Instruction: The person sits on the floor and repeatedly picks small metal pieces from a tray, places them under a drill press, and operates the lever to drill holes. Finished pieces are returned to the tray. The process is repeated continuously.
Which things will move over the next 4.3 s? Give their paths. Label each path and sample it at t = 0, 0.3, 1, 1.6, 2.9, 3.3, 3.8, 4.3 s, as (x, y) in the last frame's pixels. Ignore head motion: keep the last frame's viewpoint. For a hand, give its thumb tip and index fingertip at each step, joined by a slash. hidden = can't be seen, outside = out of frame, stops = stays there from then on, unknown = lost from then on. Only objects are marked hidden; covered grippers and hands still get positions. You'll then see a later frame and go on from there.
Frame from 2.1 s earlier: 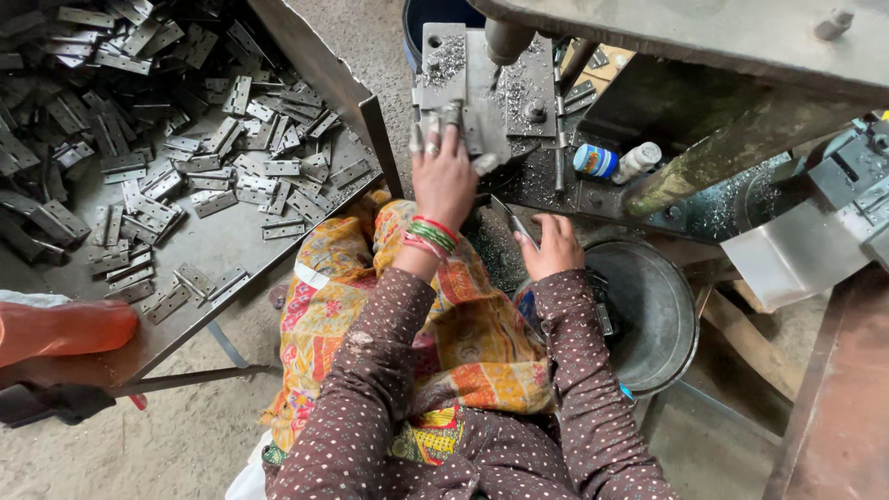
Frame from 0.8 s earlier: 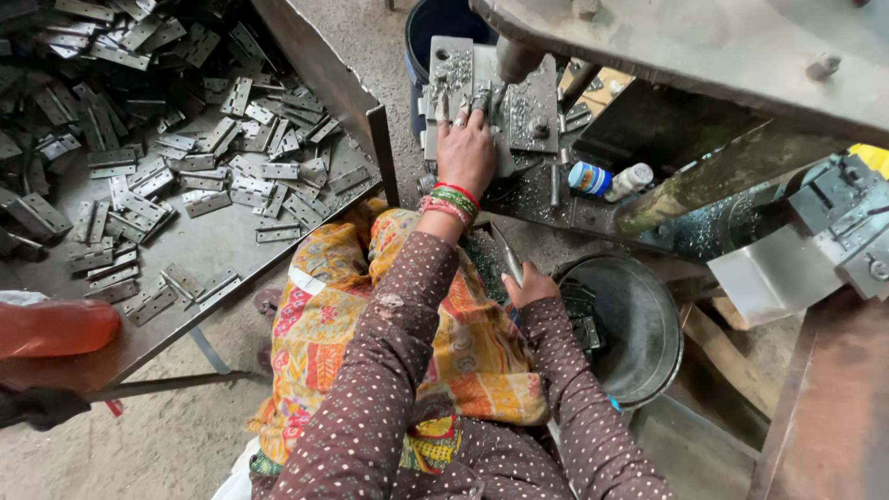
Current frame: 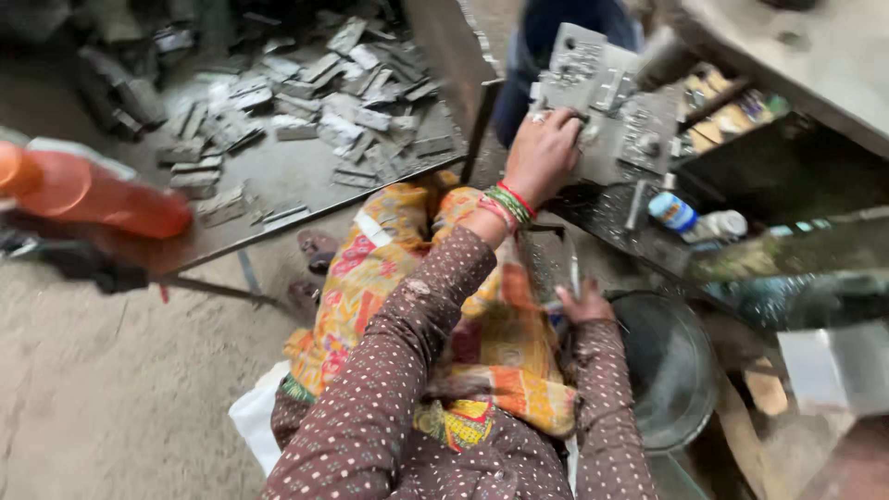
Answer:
metal drill press lever: (574, 271) (606, 258) (626, 274) (602, 268) (560, 273) (574, 259) (574, 256) (564, 264)
small steel hinge: hidden hidden (343, 144) (395, 139) (590, 125) (592, 114) (595, 108) (596, 104)
left hand: (568, 142)/(571, 126) (401, 169)/(381, 148) (356, 165)/(340, 141) (403, 149)/(392, 142) (578, 155)/(578, 149) (587, 137)/(584, 129) (582, 141)/(579, 141) (578, 146)/(574, 149)
right hand: (559, 288)/(586, 287) (593, 278)/(619, 287) (608, 293)/(626, 300) (586, 285)/(612, 291) (551, 287)/(571, 288) (561, 278)/(585, 282) (558, 276)/(583, 281) (547, 284)/(572, 283)

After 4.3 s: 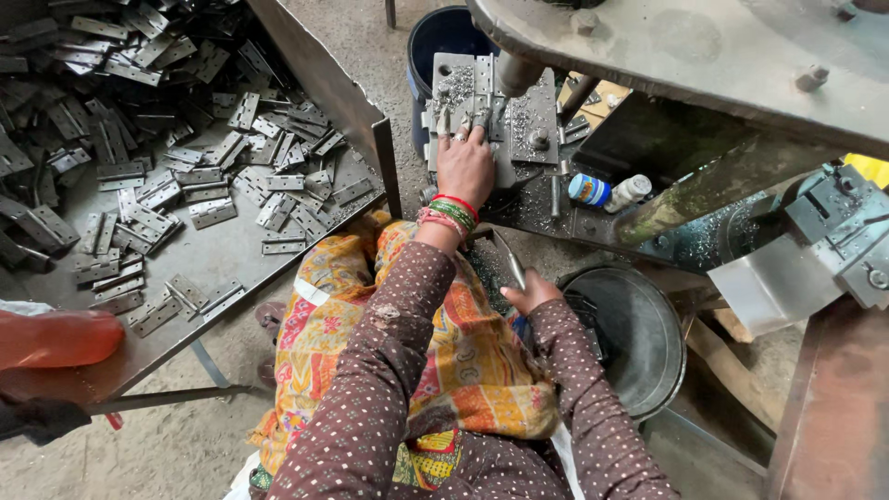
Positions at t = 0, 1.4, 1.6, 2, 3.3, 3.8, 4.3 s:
small steel hinge: (488, 114) (473, 133) (472, 139) (493, 152) (489, 128) (489, 121) (487, 104)
left hand: (484, 155)/(483, 158) (480, 157)/(478, 143) (478, 172)/(472, 145) (487, 184)/(487, 168) (488, 155)/(487, 155) (487, 155)/(486, 156) (485, 142)/(485, 141)
right hand: (502, 288)/(526, 281) (508, 258)/(527, 251) (508, 260)/(526, 250) (507, 262)/(527, 249) (508, 288)/(528, 284) stops

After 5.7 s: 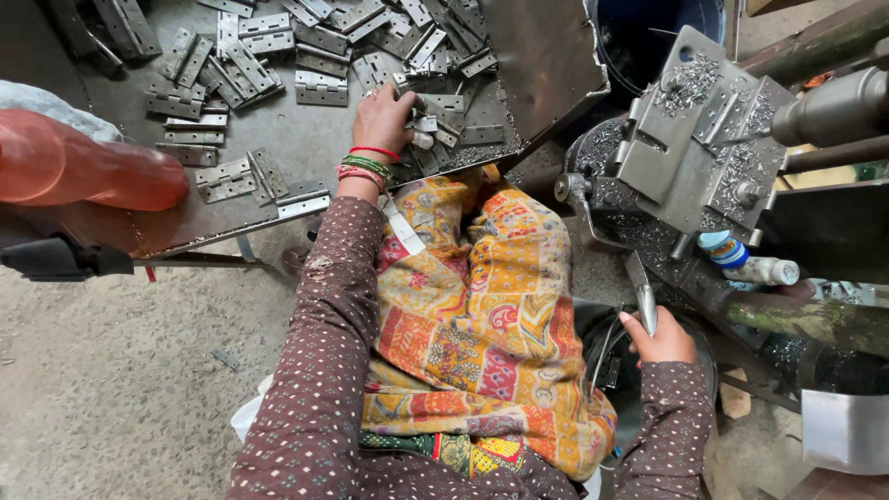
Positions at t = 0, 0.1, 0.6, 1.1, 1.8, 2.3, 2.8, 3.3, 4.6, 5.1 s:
metal drill press lever: (645, 299) (644, 298) (640, 293) (610, 276) (597, 265) (600, 267) (591, 264) (583, 271) (595, 270) (687, 335)
small steel hinge: (407, 92) (411, 102) (409, 112) (675, 116) (663, 160) (676, 146) (679, 146) (682, 144) (741, 145) (741, 145)
left hand: (408, 131)/(411, 101) (410, 125)/(408, 98) (387, 119)/(397, 96) (597, 121)/(639, 105) (612, 193)/(627, 162) (644, 165)/(641, 157) (641, 171)/(635, 166) (641, 170)/(635, 166) (581, 225)/(607, 195) (621, 328)/(700, 264)
right hand: (624, 318)/(635, 325) (624, 316)/(635, 323) (619, 312)/(632, 318) (591, 292)/(617, 298) (579, 282)/(607, 287) (582, 282)/(607, 288) (577, 285)/(596, 289) (567, 288)/(586, 287) (578, 287)/(596, 295) (690, 375)/(702, 354)

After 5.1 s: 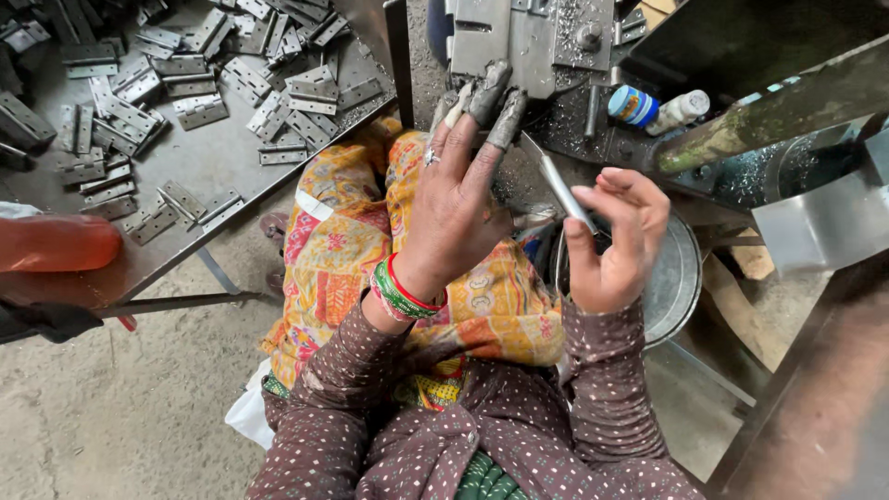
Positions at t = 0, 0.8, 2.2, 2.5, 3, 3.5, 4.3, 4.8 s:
metal drill press lever: (558, 185) (557, 152) (556, 168) (545, 158) (548, 158) (540, 187) stops
small steel hinge: (531, 4) (531, 4) (509, 18) (506, 25) (537, 48) (530, 21) (529, 3) outside
left hand: (507, 205)/(514, 106) (492, 94)/(498, 49) (505, 59)/(510, 18) (524, 88)/(521, 48) (526, 85)/(526, 65) (524, 63)/(521, 54) (523, 52)/(520, 50) (523, 35)/(522, 32)
right hand: (570, 219)/(584, 198) (561, 174)/(576, 153) (558, 192)/(572, 171) (551, 182)/(571, 188) (545, 182)/(566, 183) (531, 206)/(552, 215) stops

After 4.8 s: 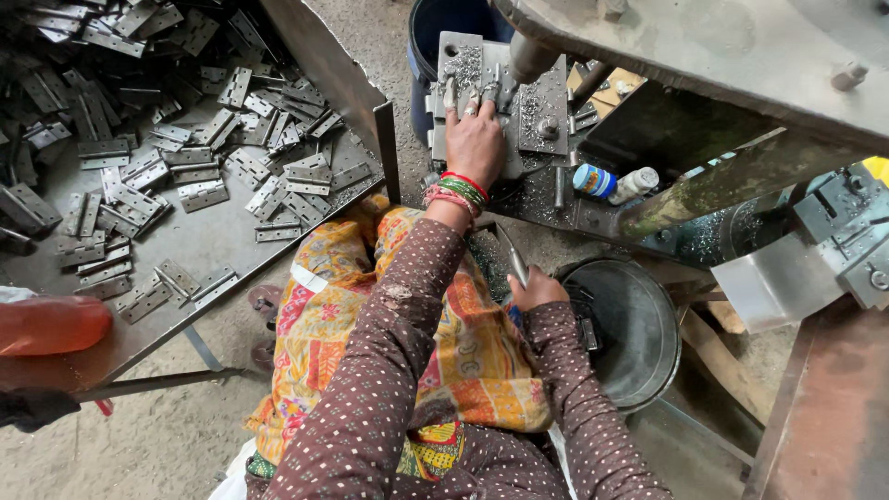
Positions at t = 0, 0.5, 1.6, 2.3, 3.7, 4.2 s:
metal drill press lever: (515, 260) (523, 248) (558, 254) (543, 251) (514, 256) (519, 247)
small steel hinge: hidden hidden (328, 187) (360, 168) (495, 118) (494, 117)
left hand: (492, 129)/(491, 126) (495, 124)/(494, 125) (325, 190)/(331, 175) (363, 177)/(350, 160) (490, 143)/(489, 138) (492, 148)/(490, 143)
right hand: (509, 276)/(528, 277) (514, 270)/(537, 271) (548, 277)/(569, 281) (534, 271)/(558, 271) (508, 275)/(529, 276) (511, 268)/(533, 269)

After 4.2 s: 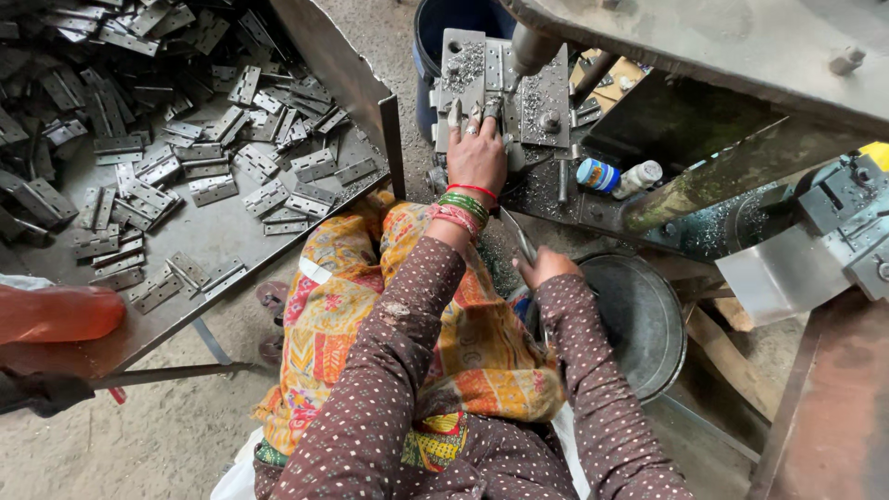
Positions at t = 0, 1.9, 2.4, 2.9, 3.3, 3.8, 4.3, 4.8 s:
metal drill press lever: (524, 243) hidden hidden (540, 226) (535, 251) (519, 257) (516, 258) (526, 241)
small steel hinge: (497, 112) hidden hidden hidden (507, 85) (503, 79) (503, 81) (503, 157)

